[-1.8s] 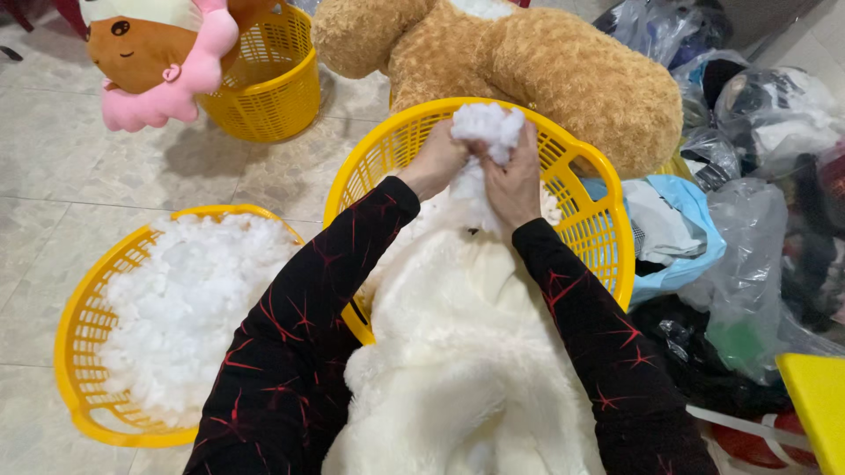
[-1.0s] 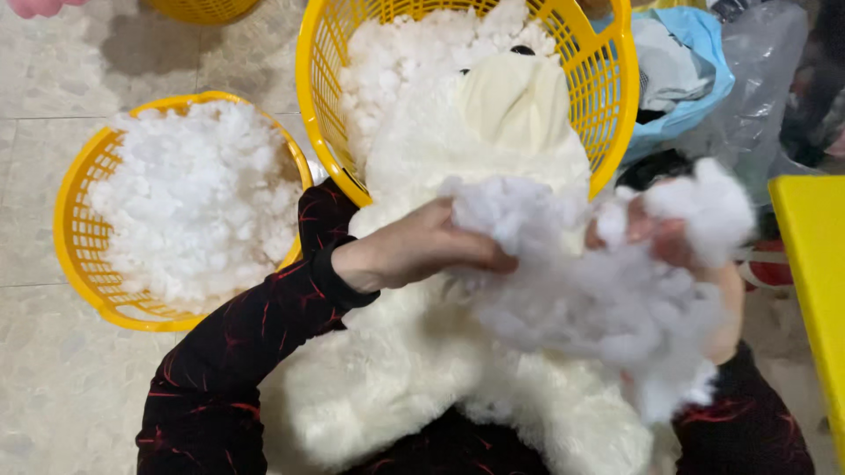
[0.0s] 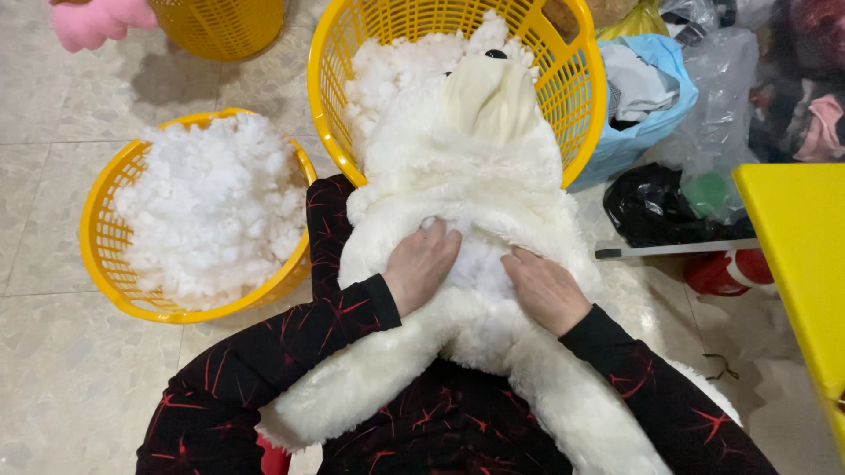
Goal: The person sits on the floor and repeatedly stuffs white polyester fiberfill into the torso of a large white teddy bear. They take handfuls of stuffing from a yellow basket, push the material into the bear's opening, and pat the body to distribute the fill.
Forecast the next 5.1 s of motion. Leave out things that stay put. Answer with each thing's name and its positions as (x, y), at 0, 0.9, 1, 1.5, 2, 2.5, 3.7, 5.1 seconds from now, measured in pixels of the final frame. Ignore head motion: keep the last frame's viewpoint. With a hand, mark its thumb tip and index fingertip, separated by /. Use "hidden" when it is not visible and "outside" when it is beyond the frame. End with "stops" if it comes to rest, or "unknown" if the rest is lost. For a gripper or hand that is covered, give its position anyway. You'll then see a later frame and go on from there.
clump of white fiberfill: (478, 261) (482, 258) (484, 255) (491, 256) (490, 258) (486, 246) (497, 256) (495, 249)
left hand: (437, 253)/(443, 245) (458, 262)/(467, 257) (445, 255)/(452, 255) (501, 292)/(494, 202) (442, 250)/(445, 247) (444, 281)/(447, 200) (439, 248)/(445, 245) (439, 242)/(448, 237)
right hand: (516, 274)/(511, 266) (498, 267)/(489, 252) (513, 261)/(502, 248) (496, 266)/(492, 226) (532, 271)/(519, 254) (509, 299)/(537, 228) (542, 261)/(528, 241) (539, 260)/(534, 253)

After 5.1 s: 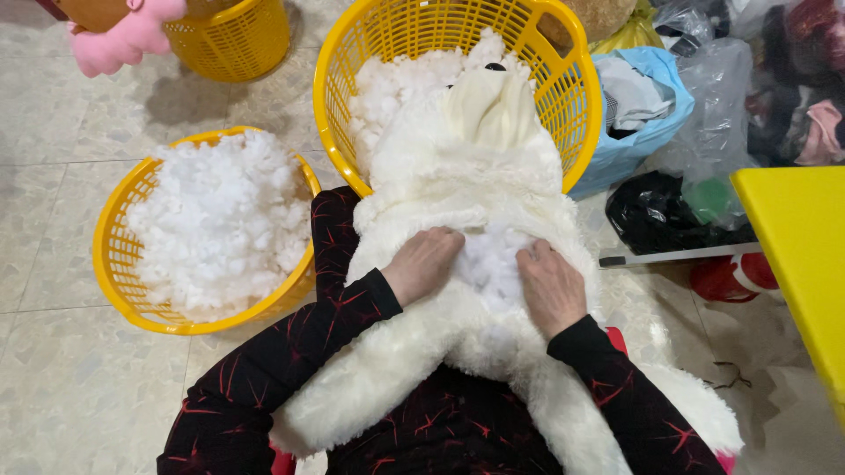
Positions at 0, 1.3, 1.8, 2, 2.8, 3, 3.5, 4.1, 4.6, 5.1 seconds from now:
clump of white fiberfill: hidden hidden hidden hidden hidden hidden hidden hidden (405, 24) (502, 202)
left hand: (437, 257)/(445, 253) (425, 258)/(422, 254) (433, 254)/(428, 235) (492, 295)/(495, 286) (485, 287)/(490, 263) (485, 275)/(493, 245) (378, 121)/(384, 92) (381, 126)/(380, 127) (414, 26)/(415, 19) (521, 195)/(531, 178)
right hand: (535, 274)/(529, 267) (446, 237)/(436, 215) (537, 273)/(531, 250) (550, 264)/(567, 257) (551, 278)/(564, 279) (551, 281)/(557, 280) (529, 122)/(533, 94) (515, 142)/(524, 123) (517, 105)/(544, 64) (498, 256)/(527, 163)

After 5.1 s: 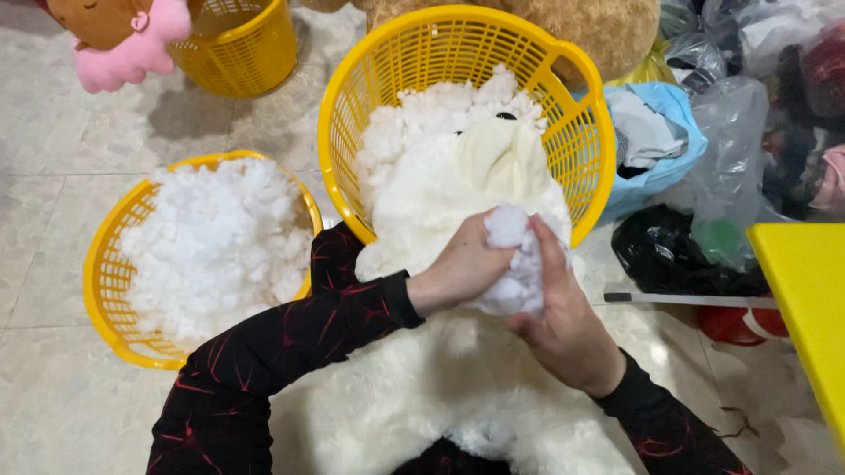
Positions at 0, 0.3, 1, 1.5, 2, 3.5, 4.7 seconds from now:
large white teddy bear: (469, 297) (471, 283) (468, 307) (470, 296) (474, 293) (478, 283) (478, 278)
clump of white fiberfill: (512, 261) (509, 320) (514, 334) (503, 330) (510, 329) (496, 331) (507, 317)
left hand: (532, 252)/(542, 233) (513, 349)/(511, 269) (487, 364)/(496, 292) (455, 317)/(470, 307) (459, 375)/(468, 296) (472, 378)/(490, 290) (489, 313)/(505, 288)
right hand: (508, 326)/(539, 225) (512, 345)/(514, 300) (524, 376)/(554, 300) (549, 344)/(529, 320) (549, 338)/(559, 297) (492, 359)/(524, 307) (512, 334)/(512, 314)

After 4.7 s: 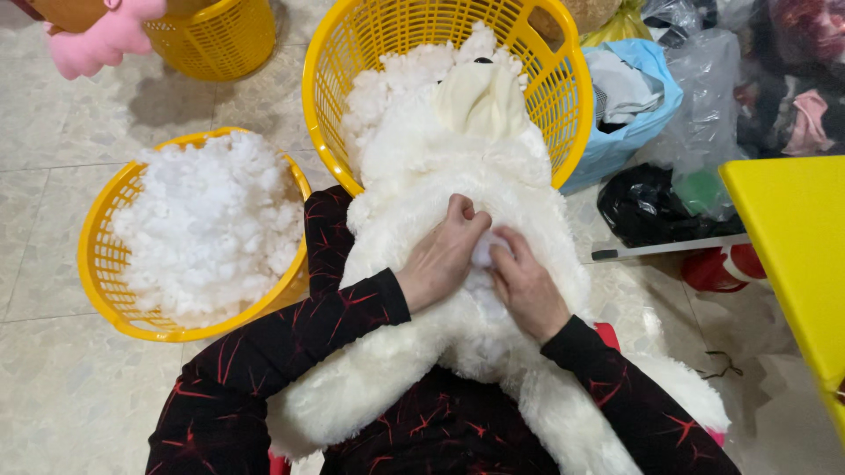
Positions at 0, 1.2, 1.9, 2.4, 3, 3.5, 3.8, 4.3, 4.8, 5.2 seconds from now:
clump of white fiberfill: hidden hidden hidden hidden (423, 63) (414, 68) (411, 42) outside (519, 87) (517, 230)
left hand: (468, 249)/(482, 223) (451, 323)/(475, 270) (366, 126)/(361, 90) (393, 128)/(371, 96) (419, 74)/(413, 76) (414, 66)/(396, 57) (401, 24)/(418, 34) outside/(376, 5) (375, 52)/(437, 54) (521, 286)/(526, 194)
right hand: (492, 270)/(492, 252) (480, 302)/(471, 305) (496, 118)/(498, 86) (484, 119)/(488, 99) (452, 82)/(450, 72) (413, 84)/(429, 43) (420, 66)/(413, 32) outside (558, 77)/(566, 32) (503, 267)/(533, 210)

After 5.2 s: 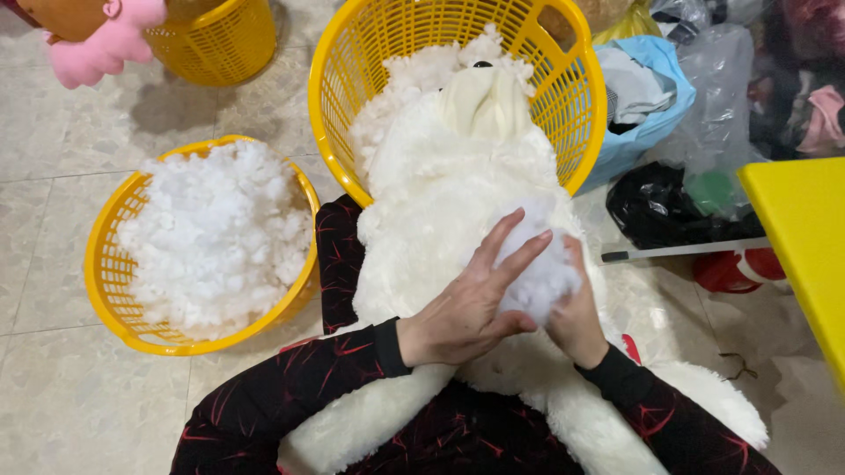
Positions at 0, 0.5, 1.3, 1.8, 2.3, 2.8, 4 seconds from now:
clump of white fiberfill: (535, 264) (506, 276) (501, 283) (500, 297) (496, 296) (507, 299) (510, 298)
left hand: (543, 329)/(546, 232) (490, 302)/(496, 291) (460, 365)/(492, 257) (467, 312)/(469, 308) (444, 326)/(466, 280) (501, 352)/(519, 256) (505, 351)/(522, 270)
right hand: (519, 298)/(549, 238) (523, 326)/(519, 305) (524, 296)/(516, 221) (530, 320)/(505, 292) (549, 328)/(524, 296) (527, 336)/(522, 276) (506, 325)/(497, 310)

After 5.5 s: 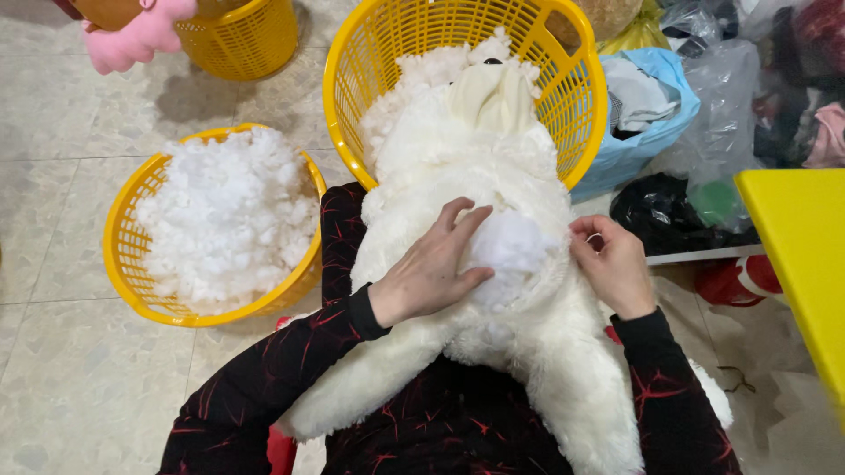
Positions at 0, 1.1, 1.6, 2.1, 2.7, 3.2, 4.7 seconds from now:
large white teddy bear: (473, 237) (468, 235) (459, 236) (457, 241) (480, 237) (483, 238) (491, 237)
clump of white fiberfill: (508, 248) (486, 264) hidden hidden hidden hidden hidden
left hand: (485, 277)/(483, 211) (451, 307)/(473, 267) (424, 256)/(409, 257) (436, 277)/(422, 278) (479, 246)/(471, 201) (474, 241)/(487, 215) (526, 252)/(535, 240)
right hand: (574, 238)/(576, 225) (496, 290)/(501, 261) (454, 265)/(445, 250) (449, 226)/(440, 200) (509, 306)/(503, 281) (524, 298)/(520, 251) (578, 263)/(578, 251)

